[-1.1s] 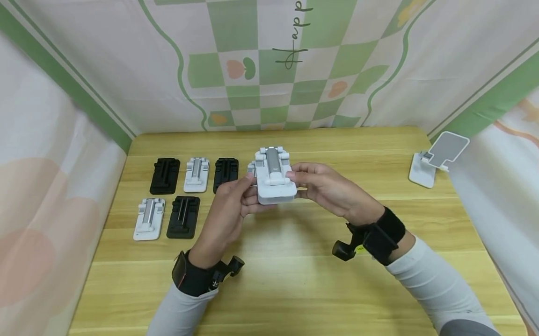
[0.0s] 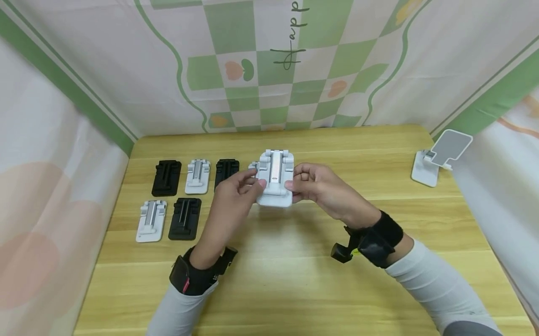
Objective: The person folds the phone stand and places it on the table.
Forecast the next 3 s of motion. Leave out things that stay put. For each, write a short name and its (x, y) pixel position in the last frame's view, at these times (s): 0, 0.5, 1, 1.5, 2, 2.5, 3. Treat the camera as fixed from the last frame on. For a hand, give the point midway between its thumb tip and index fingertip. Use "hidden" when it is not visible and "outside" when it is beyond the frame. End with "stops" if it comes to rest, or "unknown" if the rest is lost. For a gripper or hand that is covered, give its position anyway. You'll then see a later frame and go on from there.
white folding phone stand: (275, 177) (269, 182) (248, 193) (216, 218) stops
white phone stand with gray pad: (439, 158) (439, 158) (439, 158) (439, 158) (436, 158) (437, 157) (431, 148)
left hand: (271, 178) (276, 185) (252, 195) (219, 223) (221, 221) (223, 221) (230, 210)
right hand: (294, 182) (284, 193) (301, 174) (417, 124) (468, 128) (469, 133) (462, 123)

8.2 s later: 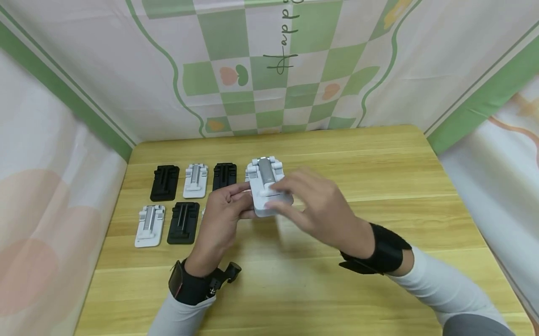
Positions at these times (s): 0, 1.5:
white phone stand with gray pad: (269, 186) (264, 214)
left hand: (264, 189) (259, 212)
right hand: (280, 194) (281, 216)

